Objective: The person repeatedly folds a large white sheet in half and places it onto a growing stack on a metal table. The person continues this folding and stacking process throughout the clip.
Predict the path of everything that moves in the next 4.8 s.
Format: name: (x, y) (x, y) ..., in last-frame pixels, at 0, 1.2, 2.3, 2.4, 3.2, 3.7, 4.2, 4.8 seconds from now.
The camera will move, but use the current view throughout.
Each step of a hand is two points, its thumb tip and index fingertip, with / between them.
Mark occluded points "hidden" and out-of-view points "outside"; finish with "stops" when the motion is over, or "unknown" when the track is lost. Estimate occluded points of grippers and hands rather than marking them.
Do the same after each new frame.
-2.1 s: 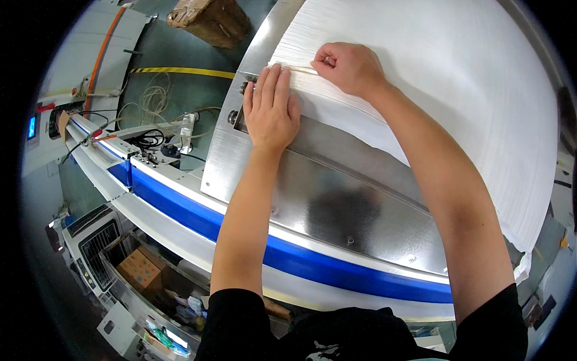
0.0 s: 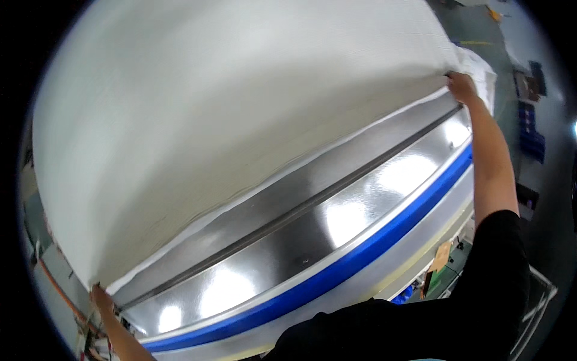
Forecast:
white pleated sheet bundle: (270, 162) (304, 302) (269, 308) (269, 308) (269, 308) (269, 308) (269, 308) hidden
white pleated sheet bundle: hidden hidden hidden hidden (131, 215) (131, 215) (126, 219) (189, 182)
left hand: (102, 296)/(98, 288) (175, 343)/(175, 339) (158, 311)/(150, 305) (153, 300)/(144, 298) (135, 275)/(124, 272) (141, 276)/(125, 272) (104, 267)/(94, 265) (109, 282)/(99, 272)
right hand: (451, 81)/(447, 77) (481, 174)/(481, 174) (435, 200)/(437, 191) (430, 200)/(434, 194) (93, 258)/(93, 250) (87, 254)/(88, 248) (85, 251)/(87, 244) (134, 236)/(135, 225)

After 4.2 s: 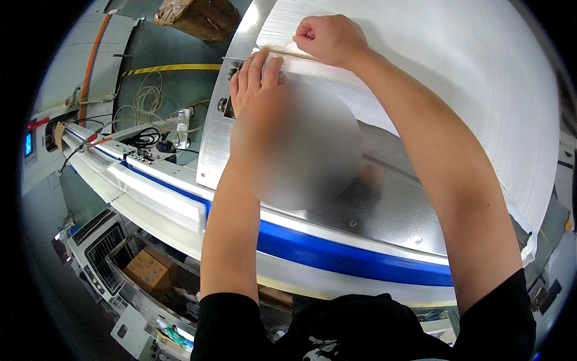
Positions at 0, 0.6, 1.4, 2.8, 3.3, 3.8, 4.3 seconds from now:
white pleated sheet bundle: (365, 92) (449, 152) (453, 171) (397, 267) (360, 261) (394, 260) (342, 236)
left hand: (282, 79)/(279, 59) (253, 95)/(265, 71) (209, 66)/(212, 57) (196, 226)/(197, 221) (181, 203)/(176, 200) (205, 184)/(200, 170) (231, 178)/(225, 162)
right hand: (301, 40)/(306, 40) (418, 130)/(421, 125) (530, 218)/(529, 219) (500, 290)/(499, 287) (493, 287)/(493, 285) (481, 287)/(482, 277) (477, 272)/(480, 270)

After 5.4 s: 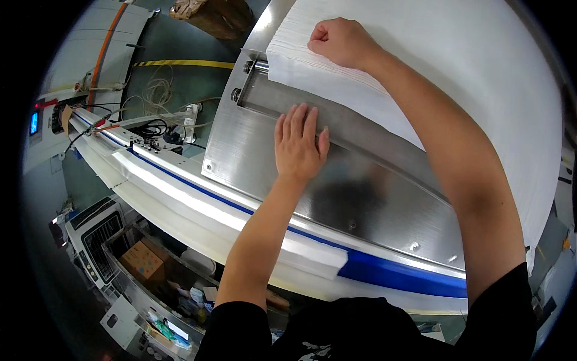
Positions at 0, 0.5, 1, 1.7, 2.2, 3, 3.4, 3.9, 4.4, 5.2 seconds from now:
white pleated sheet bundle: (374, 99) (372, 95) (374, 95) (375, 93) (375, 99) (456, 164) (475, 190) (477, 200) (508, 233) (396, 287)
left hand: (323, 130)/(314, 110) (296, 69)/(290, 44) (297, 70)/(293, 48) (296, 69)/(296, 49) (294, 74)/(297, 51) (267, 81)/(274, 67) (228, 68)/(228, 64) (205, 78)/(211, 65) (171, 84)/(185, 72) (195, 222)/(193, 219)

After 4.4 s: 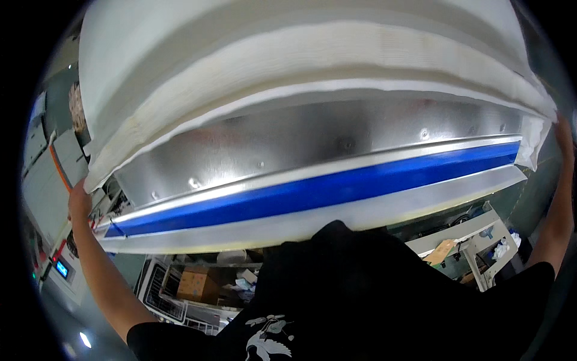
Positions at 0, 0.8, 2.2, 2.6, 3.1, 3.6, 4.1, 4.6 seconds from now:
white pleated sheet bundle: (334, 59) (309, 203) (218, 221) (218, 221) (218, 221) (218, 221) (218, 221) hidden
white pleated sheet bundle: hidden hidden hidden hidden (118, 101) (118, 101) (116, 100) (131, 88)
left hand: (86, 190)/(88, 178) (155, 234)/(155, 233) (158, 198)/(156, 194) (122, 154)/(113, 150) (123, 151)/(113, 145) (118, 152)/(106, 146) (93, 140)/(80, 134) (96, 150)/(88, 138)
right hand: (555, 121)/(553, 107) (515, 170)/(515, 169) (452, 155)/(455, 149) (197, 116)/(210, 106) (84, 124)/(87, 116) (83, 118)/(86, 110) (83, 115)/(86, 106) (91, 133)/(100, 123)

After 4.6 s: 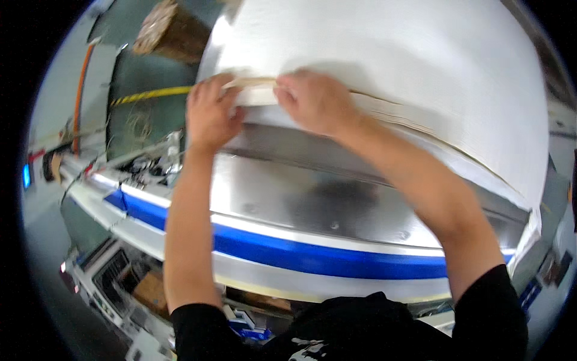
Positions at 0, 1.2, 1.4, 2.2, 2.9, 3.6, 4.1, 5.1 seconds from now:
white pleated sheet bundle: (370, 110) (317, 117) (320, 119) (431, 144) (427, 159) (418, 241) (386, 269) (405, 262)
left hand: (233, 106)/(240, 84) (208, 115)/(210, 87) (207, 121)/(210, 95) (184, 108)/(184, 99) (177, 110)/(178, 104) (164, 230)/(169, 217) (201, 260)/(193, 252) (263, 207)/(263, 182)
right hand: (278, 91)/(289, 90) (225, 82)/(233, 75) (230, 74)/(235, 67) (520, 168)/(514, 175) (534, 203)/(534, 197) (529, 253)/(528, 246) (512, 264)/(513, 264) (492, 269)/(493, 257)

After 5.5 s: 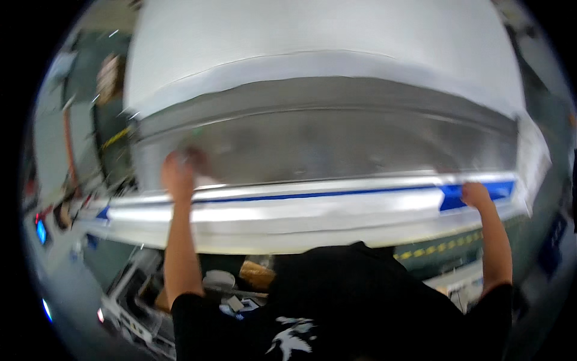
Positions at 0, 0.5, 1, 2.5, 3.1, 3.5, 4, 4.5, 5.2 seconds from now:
white pleated sheet bundle: hidden hidden (191, 83) (208, 79) (342, 70) (390, 76) (372, 71) (366, 169) (316, 216)
left hand: (187, 162)/(176, 152) (186, 129)/(176, 121) (186, 129)/(176, 120) (149, 120)/(146, 109) (135, 118)/(135, 112) (127, 120)/(128, 115) (124, 119)/(128, 111) (115, 195)/(118, 189) (152, 210)/(149, 212)
right hand: (465, 196)/(466, 194) (237, 101)/(244, 96) (144, 88)/(149, 84) (148, 98)/(155, 97) (462, 69)/(463, 86) (514, 116)/(510, 113) (529, 127)/(526, 117) (533, 179)/(530, 168) (513, 208)/(513, 210)

